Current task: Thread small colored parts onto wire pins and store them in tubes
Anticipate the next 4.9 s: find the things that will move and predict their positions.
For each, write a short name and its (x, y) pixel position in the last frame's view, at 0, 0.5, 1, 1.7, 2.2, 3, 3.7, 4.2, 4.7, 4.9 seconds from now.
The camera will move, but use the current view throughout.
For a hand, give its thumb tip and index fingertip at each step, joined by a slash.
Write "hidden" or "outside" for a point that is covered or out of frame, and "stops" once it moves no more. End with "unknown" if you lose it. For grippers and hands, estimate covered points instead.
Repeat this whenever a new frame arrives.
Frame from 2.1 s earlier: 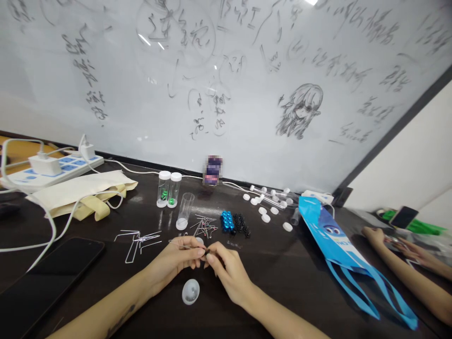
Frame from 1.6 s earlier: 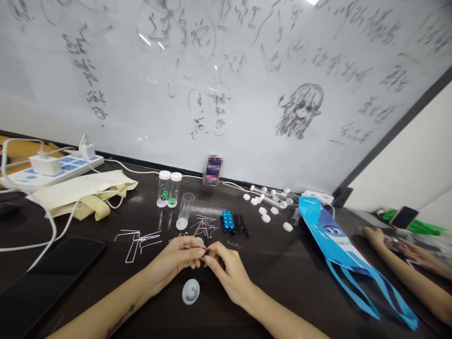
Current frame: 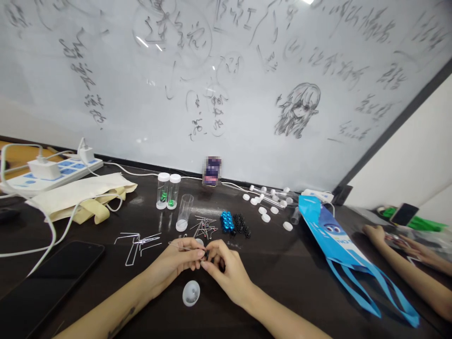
small black part: (204, 257) (205, 256) (205, 257) (205, 258) (209, 260) (204, 256) (210, 249) (221, 263) (221, 248) (222, 246)
thin metal wire pin: (194, 250) (194, 250) (194, 251) (191, 249) (197, 255) hidden hidden (211, 254) (209, 242) (202, 238)
left hand: (206, 252)/(205, 253) (206, 252)/(204, 253) (206, 254)/(206, 254) (206, 256)/(205, 254) (208, 262)/(207, 259) (203, 254)/(201, 250) (209, 245)/(208, 246) (218, 260)/(218, 257) (218, 246)/(217, 245) (220, 242)/(218, 242)
right hand: (204, 262)/(205, 253) (205, 259)/(206, 262) (205, 261)/(207, 265) (209, 256)/(206, 261) (213, 248)/(210, 264) (210, 251)/(207, 266) (218, 242)/(212, 258) (224, 236)/(218, 256) (228, 232)/(218, 247) (228, 229)/(220, 244)

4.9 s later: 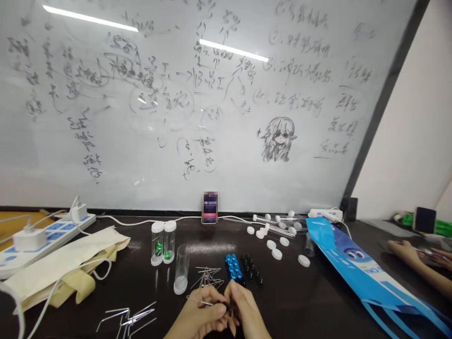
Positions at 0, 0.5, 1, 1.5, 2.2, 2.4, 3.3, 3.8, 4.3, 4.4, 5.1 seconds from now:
small black part: (229, 310) (221, 300) (223, 305) (222, 301) (220, 295) stops
thin metal wire pin: (203, 302) (208, 295) (208, 300) (208, 297) (207, 291) stops
left hand: (225, 306)/(223, 304) (221, 295)/(220, 295) (222, 297)/(221, 302) (222, 291)/(217, 304) (218, 289)/(214, 295) stops
right hand: (232, 283)/(226, 306) (224, 293)/(223, 301) (224, 295)/(224, 309) (224, 292)/(224, 316) (227, 288)/(220, 300) (230, 286)/(220, 292) stops

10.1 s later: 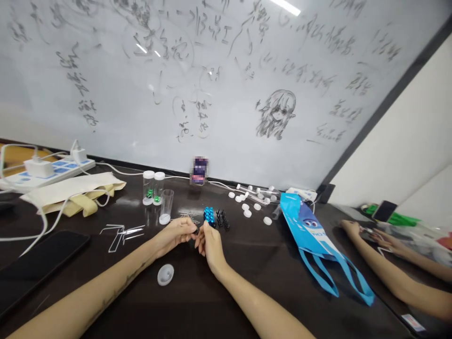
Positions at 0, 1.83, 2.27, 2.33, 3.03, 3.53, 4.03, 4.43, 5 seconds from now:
small black part: (197, 230) hidden hidden hidden (191, 232) (191, 226) (189, 228) (186, 225) (187, 231)
thin metal wire pin: hidden hidden hidden hidden (183, 228) (180, 222) (176, 225) (175, 222) (177, 227)
right hand: (206, 220)/(197, 237) (229, 189)/(223, 198) (218, 201)/(216, 199) unknown

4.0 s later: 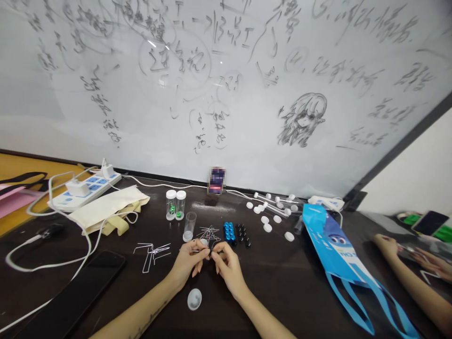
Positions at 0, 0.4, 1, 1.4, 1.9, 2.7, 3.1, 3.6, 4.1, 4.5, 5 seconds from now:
right hand: (213, 253)/(214, 252) (210, 256)/(210, 248) (209, 257)/(211, 258) (211, 253)/(211, 263) (218, 252)/(211, 252) (217, 251)/(208, 250) (217, 252)/(208, 248) (218, 251)/(208, 249) (219, 250)/(208, 249) (217, 251)/(209, 261) (208, 259)/(210, 255)

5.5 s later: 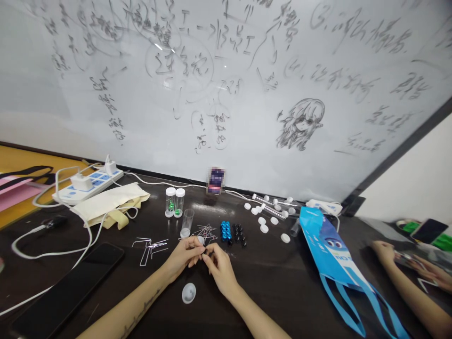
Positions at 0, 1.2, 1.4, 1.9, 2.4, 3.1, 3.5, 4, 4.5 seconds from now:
right hand: (204, 255)/(204, 256) (204, 253)/(205, 257) (202, 255)/(205, 252) (202, 256)/(204, 257) (201, 251)/(202, 255) (201, 249)/(202, 252) (206, 243)/(204, 264) (201, 248)/(204, 249) (200, 250)/(203, 248)

